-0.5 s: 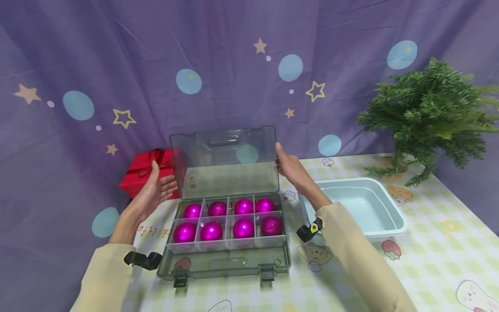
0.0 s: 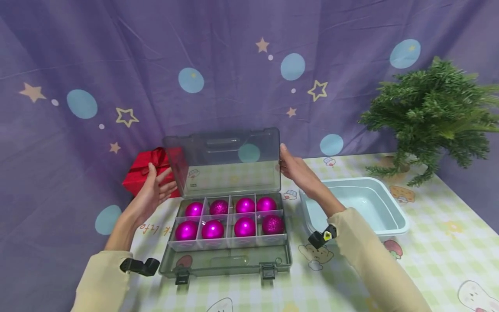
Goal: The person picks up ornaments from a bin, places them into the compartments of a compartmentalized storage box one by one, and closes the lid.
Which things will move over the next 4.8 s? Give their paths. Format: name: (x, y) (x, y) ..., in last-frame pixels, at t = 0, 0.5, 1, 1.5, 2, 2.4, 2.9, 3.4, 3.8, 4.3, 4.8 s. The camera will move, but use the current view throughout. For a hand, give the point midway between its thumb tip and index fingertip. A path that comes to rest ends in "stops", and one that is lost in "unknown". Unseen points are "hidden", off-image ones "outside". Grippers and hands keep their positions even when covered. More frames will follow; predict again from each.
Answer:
translucent gray storage box lid: (226, 163) (225, 168) (223, 179) (221, 195) (224, 212) (226, 221) (227, 228) stops
left hand: (157, 165) (150, 172) (146, 185) (147, 199) (148, 222) (152, 234) (159, 246) (160, 248) (162, 249) stops
right hand: (274, 151) (278, 158) (278, 170) (282, 189) (281, 206) (281, 221) (279, 231) (277, 235) (278, 238) stops

